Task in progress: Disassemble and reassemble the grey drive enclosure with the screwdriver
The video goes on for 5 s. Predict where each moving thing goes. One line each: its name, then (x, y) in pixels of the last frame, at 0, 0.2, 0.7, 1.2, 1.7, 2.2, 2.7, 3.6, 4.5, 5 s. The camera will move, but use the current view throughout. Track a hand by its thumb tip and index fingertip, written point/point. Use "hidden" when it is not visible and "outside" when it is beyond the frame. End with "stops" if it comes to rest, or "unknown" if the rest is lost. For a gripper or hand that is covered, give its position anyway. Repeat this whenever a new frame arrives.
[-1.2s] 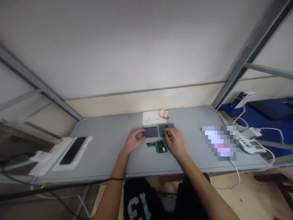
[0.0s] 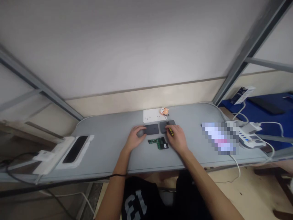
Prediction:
black and yellow screwdriver: (170, 130) (170, 129) (171, 130) (160, 138) (164, 141) (165, 131) (156, 125) (163, 109) (166, 112) (168, 110)
green circuit board: (160, 142) (160, 142) (160, 142) (156, 141) (159, 144) (159, 135) (151, 130) (153, 130) stops
left hand: (145, 134)/(146, 129) (145, 134)/(146, 129) (145, 134)/(146, 128) (144, 134)/(144, 125) (142, 128)/(143, 125) (142, 131)/(145, 127) (142, 131)/(144, 127) (147, 126)/(148, 122) (156, 133)/(159, 124) (157, 133)/(159, 126)
right hand: (169, 131)/(165, 129) (169, 131)/(166, 129) (169, 131)/(166, 130) (159, 146)/(157, 140) (161, 151)/(160, 142) (164, 142)/(162, 135) (157, 134)/(155, 128) (160, 113)/(159, 109) (164, 108)/(165, 112) (169, 105)/(169, 110)

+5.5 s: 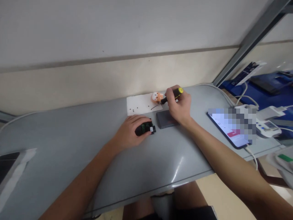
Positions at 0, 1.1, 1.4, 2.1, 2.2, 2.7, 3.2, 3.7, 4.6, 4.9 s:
black and yellow screwdriver: (167, 98) (173, 100) (168, 104) (165, 106) (164, 109) (162, 108) (160, 110) stops
left hand: (150, 131)/(152, 122) (150, 131)/(149, 118) (144, 122)/(145, 119) (146, 123)/(147, 124) (147, 123)/(147, 125) (151, 135)/(151, 119) (151, 135)/(153, 121) (150, 134)/(153, 121) (132, 125)/(135, 124) (133, 124)/(135, 125)
right hand: (169, 88)/(167, 98) (177, 87)/(174, 99) (170, 92)/(168, 103) (167, 95)/(166, 104) (166, 95)/(165, 105) (159, 99)/(161, 108) (156, 101)/(159, 109) (154, 102)/(157, 109) stops

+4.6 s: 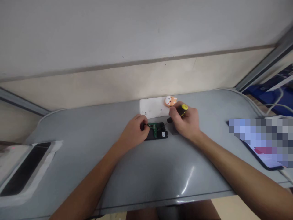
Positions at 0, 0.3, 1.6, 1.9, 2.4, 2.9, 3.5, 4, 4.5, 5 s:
black and yellow screwdriver: (175, 116) (175, 116) (179, 113) (180, 113) (181, 113) (180, 113) (178, 113) (175, 115) stops
left hand: (144, 127)/(147, 126) (146, 126)/(147, 127) (161, 138)/(163, 124) (162, 138)/(163, 123) (160, 131)/(159, 127) (158, 128)/(157, 129) (161, 134)/(161, 122) (163, 137)/(162, 124) stops
right hand: (170, 108)/(172, 115) (171, 108)/(172, 116) (180, 103)/(178, 113) (179, 103)/(178, 112) (182, 102)/(180, 112) (181, 100)/(180, 111) (177, 103)/(177, 113) (172, 107)/(173, 115) stops

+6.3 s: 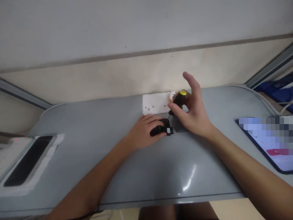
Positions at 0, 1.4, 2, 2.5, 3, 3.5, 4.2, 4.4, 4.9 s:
black and yellow screwdriver: (176, 106) (181, 109) (177, 107) (178, 106) (177, 107) (179, 107) (180, 104) (174, 107) (175, 104)
right hand: (171, 105)/(179, 78) (170, 101)/(181, 102) (185, 79)/(179, 96) (185, 79)/(177, 94) (181, 84)/(180, 98) (183, 83)/(182, 96) (189, 77)/(179, 97) (181, 87)/(176, 95) (184, 80)/(173, 88)

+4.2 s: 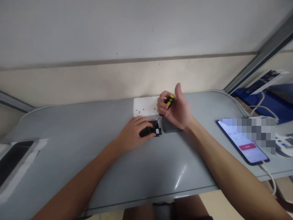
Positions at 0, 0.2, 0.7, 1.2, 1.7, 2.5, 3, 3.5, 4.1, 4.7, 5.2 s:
black and yellow screwdriver: (165, 107) (160, 110) (161, 107) (166, 106) (166, 106) (164, 106) (165, 104) (169, 99) (164, 101) stops
left hand: (155, 134)/(153, 129) (155, 134)/(154, 129) (155, 134)/(154, 129) (155, 134)/(154, 129) (155, 133)/(154, 128) (156, 133)/(155, 128) (155, 133)/(154, 129) (143, 118)/(148, 117) (146, 118)/(146, 118) (145, 119)/(146, 121) (144, 120)/(145, 122)
right hand: (172, 84)/(165, 101) (165, 92)/(162, 99) (168, 86)/(160, 93) (173, 83)/(162, 93) (171, 85)/(164, 99) (169, 87)/(164, 97) (163, 91)/(167, 99) (175, 88)/(175, 93) (174, 87)/(172, 98) (172, 88)/(172, 99) (171, 89)/(169, 95)

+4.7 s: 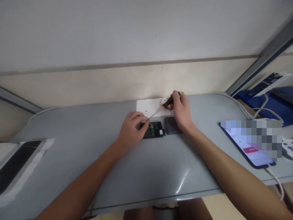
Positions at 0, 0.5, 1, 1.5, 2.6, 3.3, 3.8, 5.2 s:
black and yellow screwdriver: (167, 103) (166, 104) (160, 109) (159, 109) (146, 111) (151, 108) (152, 108) (151, 111)
left hand: (148, 120)/(149, 122) (146, 121)/(148, 123) (136, 119)/(142, 120) (139, 121)/(144, 124) stops
right hand: (175, 90)/(174, 100) (173, 91)/(171, 97) (164, 98)/(164, 102) (163, 99)/(163, 102) (143, 104)/(146, 107) (158, 89)/(144, 99) (157, 89)/(145, 94) (147, 95)/(152, 102)

